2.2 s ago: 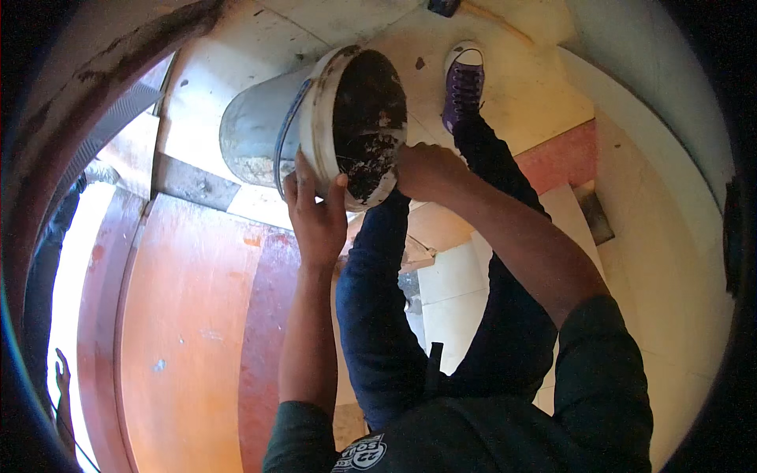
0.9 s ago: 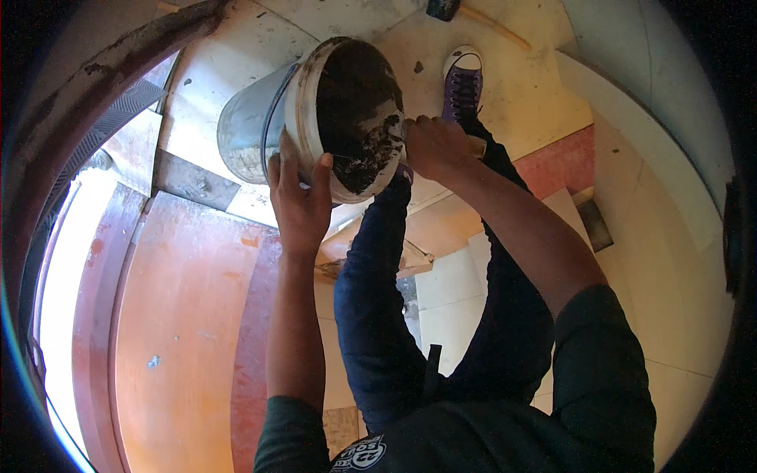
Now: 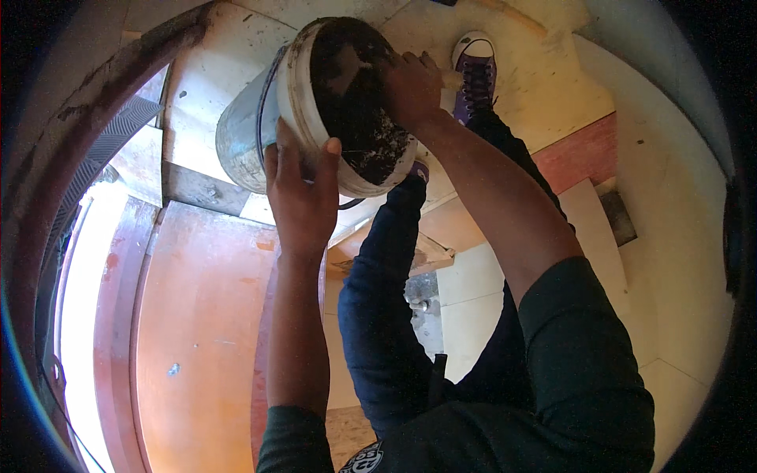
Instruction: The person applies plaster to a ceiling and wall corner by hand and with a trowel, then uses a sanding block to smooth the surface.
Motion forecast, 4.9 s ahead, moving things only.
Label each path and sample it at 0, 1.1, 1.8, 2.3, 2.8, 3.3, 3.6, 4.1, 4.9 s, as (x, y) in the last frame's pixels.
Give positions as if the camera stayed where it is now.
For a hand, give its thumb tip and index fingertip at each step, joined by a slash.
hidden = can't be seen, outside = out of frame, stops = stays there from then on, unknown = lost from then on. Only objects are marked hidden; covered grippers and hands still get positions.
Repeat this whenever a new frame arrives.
white plastic mortar bucket: (317, 112) (263, 190) (265, 204) stops
pointed trowel with wooden handle: (364, 69) (362, 128) hidden hidden hidden hidden hidden hidden hidden
left hand: (338, 144)/(287, 122) (229, 254)/(240, 239) (298, 252)/(294, 248) (300, 305)/(311, 297) (306, 329)/(318, 317) (290, 340)/(303, 326) (286, 360)/(293, 340) (280, 387)/(279, 358) (269, 395)/(269, 366)
right hand: (387, 82)/(381, 63) (462, 96)/(436, 56) unknown

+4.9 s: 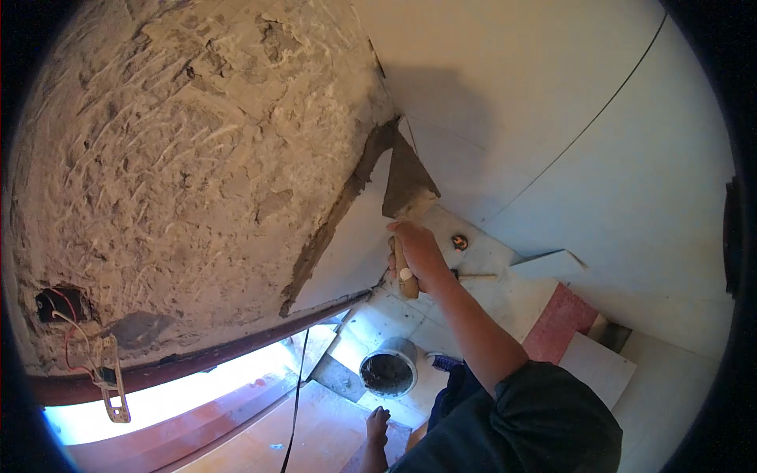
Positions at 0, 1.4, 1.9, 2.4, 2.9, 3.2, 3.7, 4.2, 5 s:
pointed trowel with wooden handle: (406, 201) (424, 191) (380, 228) (358, 246) (346, 281) (343, 278) (346, 301) (377, 197) (363, 201)
left hand: (381, 409)/(383, 408) (383, 413)/(386, 412) (390, 422)/(392, 420) (389, 415)/(392, 413) (386, 418)/(389, 415) (385, 419)/(387, 416) (383, 417)/(386, 414) stops
right hand: (395, 225)/(390, 233) (419, 235)/(414, 241) (391, 250)/(380, 265) (375, 255)/(358, 273) (336, 300)/(335, 313) (334, 300)/(331, 312) (342, 335)/(340, 345) (371, 218)/(364, 230) (336, 217)/(336, 225)

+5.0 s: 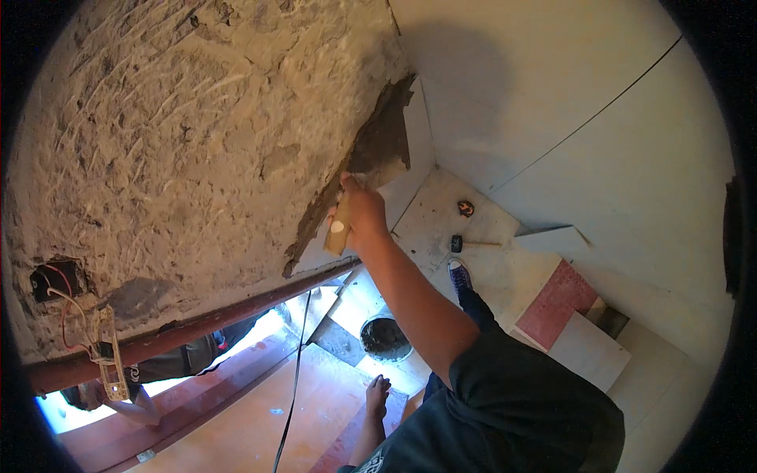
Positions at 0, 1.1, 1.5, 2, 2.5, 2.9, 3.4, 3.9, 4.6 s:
pointed trowel with wooden handle: (374, 160) (346, 202) (350, 216) (353, 213) (346, 217) (382, 256) (372, 258) (375, 272) (405, 324)
left hand: (381, 378)/(383, 375) (388, 400)/(391, 398) (385, 394)/(388, 391) (384, 395)/(385, 392) (386, 405)/(389, 404) (382, 393)/(384, 390) (386, 390)/(388, 386) (391, 395)/(395, 392) (429, 431)/(431, 432)
right hand: (345, 175)/(345, 183) (344, 225)/(337, 242) (340, 245)/(337, 257) (352, 246)/(343, 262) (351, 246)/(350, 263) (389, 285)/(389, 301) (401, 283)/(404, 265) (407, 295)/(408, 278) (414, 332)/(422, 327)

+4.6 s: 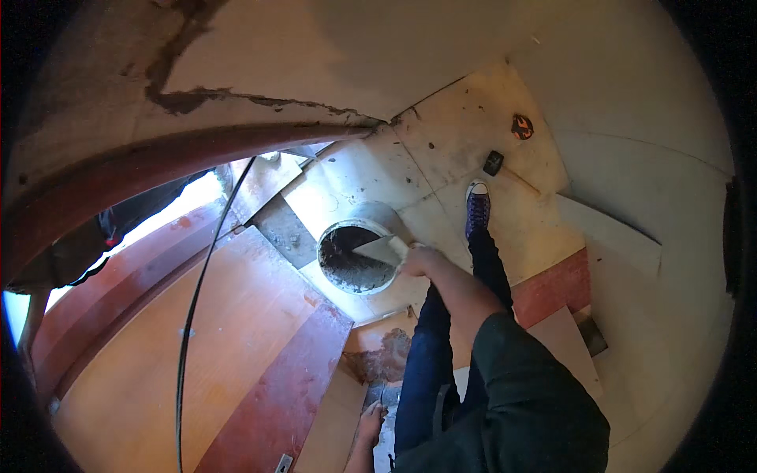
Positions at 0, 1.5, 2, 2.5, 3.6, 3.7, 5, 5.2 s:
pointed trowel with wooden handle: (388, 250) (645, 148) (604, 8) outside (676, 79) hidden hidden hidden
left hand: (379, 406)/(380, 402) (351, 369)/(354, 359) (351, 382)/(351, 373) (351, 385)/(353, 377) (345, 379)/(348, 370) (345, 378)/(348, 369) (348, 363)/(350, 351) (341, 368)/(343, 356)
right hand: (400, 268)/(411, 261) (620, 190)/(598, 209) (582, 28)/(565, 37) (541, 27)/(527, 47) (611, 125)/(584, 134) (646, 110)/(623, 113) unknown

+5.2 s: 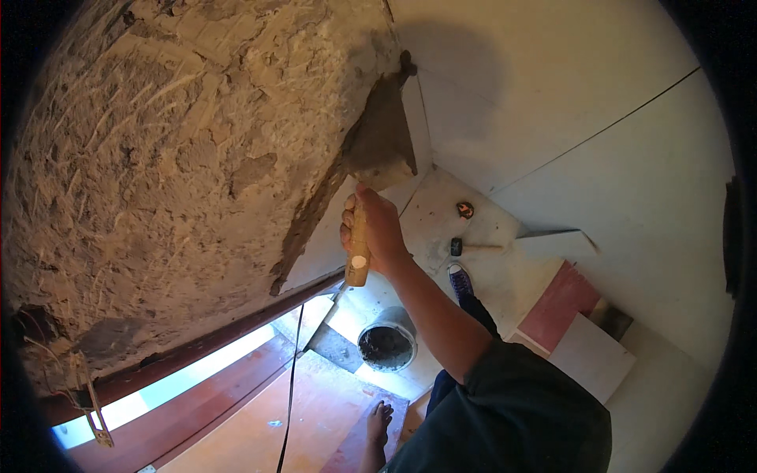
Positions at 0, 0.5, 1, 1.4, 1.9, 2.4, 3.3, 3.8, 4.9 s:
pointed trowel with wooden handle: (377, 166) (373, 167) (362, 165) (367, 154) (360, 180) (379, 135) (394, 136) (395, 150) (398, 128)
right hand: (363, 187)/(353, 208) (352, 186)/(342, 206) (338, 175)/(329, 194) (343, 162)/(332, 178) (334, 189)/(326, 205) (353, 142)/(345, 154) (399, 157)/(384, 175) (390, 160)/(378, 182) (391, 139)/(381, 159)

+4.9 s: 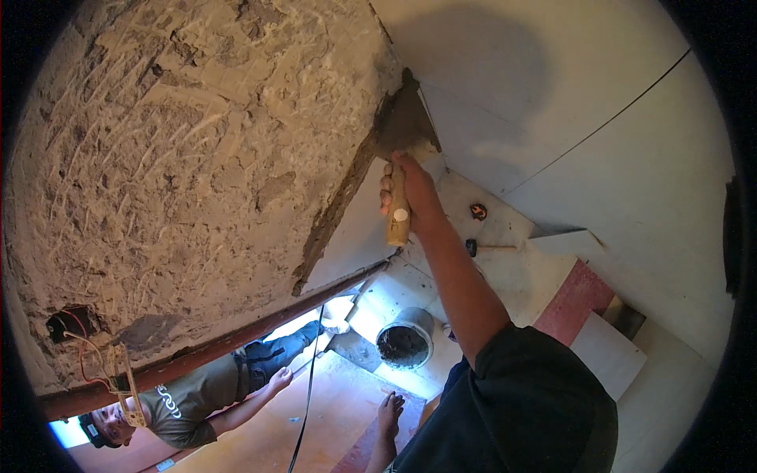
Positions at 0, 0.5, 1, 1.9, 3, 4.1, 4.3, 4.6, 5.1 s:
pointed trowel with wooden handle: (405, 142) (408, 163) (424, 153) (342, 273) (342, 303) (336, 314) (329, 311) (340, 307) (402, 277)
left hand: (394, 396)/(395, 392) (392, 393)/(394, 389) (395, 394)/(397, 390) (399, 404)/(402, 399) (405, 407)/(408, 402) (417, 397)/(420, 391) stops
right hand: (399, 153)/(391, 170) (399, 176)/(391, 196) (420, 166)/(415, 188) (354, 270)/(342, 293) (342, 318)/(339, 337) (346, 334)/(372, 333) (340, 322)/(369, 321) (351, 304)/(375, 312) (418, 306)/(427, 318)

